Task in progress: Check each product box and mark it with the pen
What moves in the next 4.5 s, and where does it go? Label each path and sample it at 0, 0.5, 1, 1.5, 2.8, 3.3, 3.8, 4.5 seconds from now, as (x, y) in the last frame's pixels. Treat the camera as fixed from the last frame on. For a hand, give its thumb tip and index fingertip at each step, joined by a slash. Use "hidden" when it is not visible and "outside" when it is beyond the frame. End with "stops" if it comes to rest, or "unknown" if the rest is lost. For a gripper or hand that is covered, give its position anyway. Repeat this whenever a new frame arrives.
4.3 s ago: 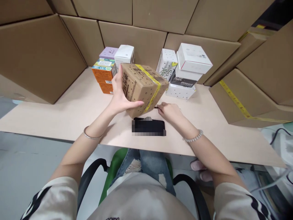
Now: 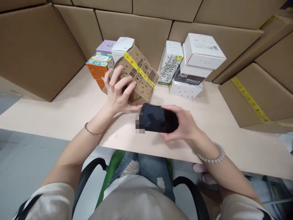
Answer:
brown cardboard box with yellow tape: (135, 76) (139, 79) (140, 79) (138, 77) (140, 78) (150, 72) (153, 61) (146, 59)
black smartphone: (158, 119) (179, 95) (176, 98) (149, 126) (148, 126) (150, 128) stops
left hand: (143, 97)/(133, 84) (147, 101)/(137, 89) (147, 112)/(139, 92) (144, 102)/(133, 84) (151, 100)/(133, 77) (145, 87)/(149, 68) (145, 66)/(152, 55) (134, 67)/(128, 55)
right hand: (160, 131)/(160, 108) (172, 124)/(183, 94) (168, 124)/(181, 93) (155, 135)/(148, 117) (152, 136)/(146, 119) (165, 108)/(161, 103) (167, 110)/(164, 110) (166, 111)/(163, 109)

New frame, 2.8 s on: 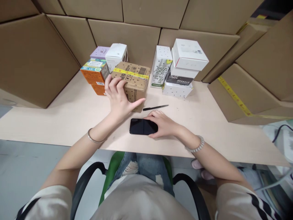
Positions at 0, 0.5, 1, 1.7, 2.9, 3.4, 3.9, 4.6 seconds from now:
brown cardboard box with yellow tape: (131, 84) (140, 78) (144, 66) (136, 66) stops
white and brown Super Meal box: (117, 55) (117, 55) (117, 55) (116, 56) (131, 89) (143, 102) (145, 94) (142, 97)
left hand: (145, 102)/(127, 81) (139, 90)/(141, 72) (138, 70)/(144, 60) (128, 71)/(121, 60) (131, 102)/(113, 75) (139, 116)/(135, 97) (137, 120)/(143, 122) (128, 102)/(129, 86)
right hand: (148, 136)/(142, 120) (160, 109)/(155, 104) (161, 110)/(159, 110) (161, 111)/(157, 109) (162, 111)/(161, 112) (162, 112)/(160, 110) (173, 97)/(157, 91) (158, 112)/(156, 101)

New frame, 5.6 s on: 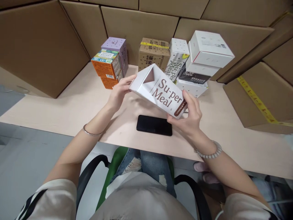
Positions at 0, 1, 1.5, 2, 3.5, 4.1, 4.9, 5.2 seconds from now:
black pen: hidden (174, 110) (195, 99) (217, 114) (192, 129) (175, 126) (157, 114) (157, 114)
white and brown Super Meal box: (158, 91) (154, 98) (154, 97) (154, 97) (161, 99) (153, 95) (145, 92) (144, 92)
left hand: (129, 85)/(136, 75) (146, 112)/(143, 87) (149, 110)/(148, 95) (149, 113)/(152, 99) (155, 117)/(160, 108) (146, 111)/(154, 98) (143, 108)/(146, 92) (144, 107)/(144, 91)
right hand: (169, 112)/(182, 90) (175, 111)/(177, 96) (186, 102)/(189, 101) (187, 101)/(190, 103) (164, 112)/(166, 116) (177, 110)/(173, 111) (158, 137)/(154, 118) (162, 134)/(156, 119)

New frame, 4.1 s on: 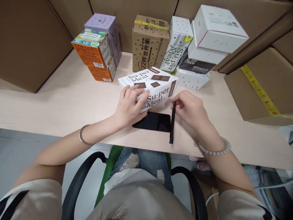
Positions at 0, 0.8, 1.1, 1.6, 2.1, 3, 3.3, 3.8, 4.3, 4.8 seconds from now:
black pen: (173, 121) (154, 108) stops
black smartphone: (152, 121) (150, 121) (152, 123) (161, 118) (170, 94) (163, 103) (165, 104) (175, 100) (150, 124) (151, 124)
white and brown Super Meal box: (149, 87) (140, 84) (139, 84) (138, 82) (140, 84) (142, 80) (142, 78) (146, 81) (151, 58) (166, 67)
left hand: (142, 106)/(150, 92) (139, 102)/(141, 84) (139, 101)/(139, 83) (141, 100)/(133, 77) (142, 102)/(140, 82) (145, 101)/(136, 79) (142, 97)/(130, 75) (146, 102)/(134, 77) (153, 69)/outside (164, 70)/(172, 49)
right hand: (176, 104)/(171, 106) (155, 134)/(151, 113) (159, 131)/(154, 115) (167, 130)/(159, 108) (164, 120)/(179, 88) (159, 125)/(168, 93) (160, 124)/(171, 93) (164, 123)/(175, 89) (157, 133)/(145, 114) (157, 132)/(145, 114)

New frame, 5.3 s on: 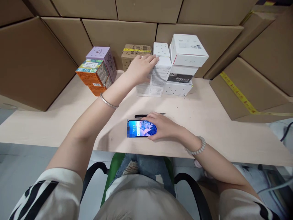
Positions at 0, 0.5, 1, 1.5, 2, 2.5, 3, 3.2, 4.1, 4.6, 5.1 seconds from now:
small orange and teal box: (92, 73) (92, 73) (92, 73) (117, 91) (149, 106) (146, 107) (143, 111) (143, 112) (142, 102) (141, 103) (139, 98)
left hand: (151, 79)/(159, 61) (113, 78)/(97, 63) (108, 80)/(83, 66) (123, 109)/(110, 81) (139, 124)/(141, 97) (140, 118)/(142, 95) (142, 125)/(141, 99) (142, 127)/(141, 98) (143, 119)/(132, 89) (141, 117)/(141, 94) (140, 112)/(138, 95)
right hand: (149, 136)/(139, 121) (149, 137)/(139, 121) (148, 136)/(140, 123) (143, 126)/(142, 118) (156, 106)/(154, 102) (149, 119)/(159, 93) (147, 121)/(153, 96) (146, 121)/(151, 98) (153, 112)/(151, 105) (156, 111)/(153, 100) (160, 116)/(156, 116)

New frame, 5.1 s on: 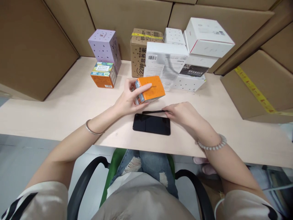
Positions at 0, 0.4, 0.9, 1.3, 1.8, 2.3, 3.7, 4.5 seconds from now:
black pen: (158, 111) (190, 112) (205, 117) (204, 116) (210, 120) (165, 108) (155, 105) (155, 105)
black smartphone: (152, 124) (152, 124) (152, 124) (152, 124) (152, 124) (152, 124) (177, 92) (171, 96)
small orange and teal box: (150, 90) (151, 90) (159, 106) (161, 108) (162, 107) (148, 90) (151, 93) (149, 92)
left hand: (148, 106)/(148, 86) (149, 106)/(149, 88) (153, 117)/(161, 109) (159, 116)/(166, 116) (157, 116)/(162, 116) (142, 104)/(145, 97) (146, 104)/(151, 100) (147, 106)/(151, 90)
right hand: (168, 111)/(163, 111) (177, 103)/(177, 102) (169, 107)/(175, 107) (165, 110)/(169, 113) (167, 108)/(172, 112) (174, 106)/(168, 106) (165, 114)/(180, 87) (164, 117)/(180, 89)

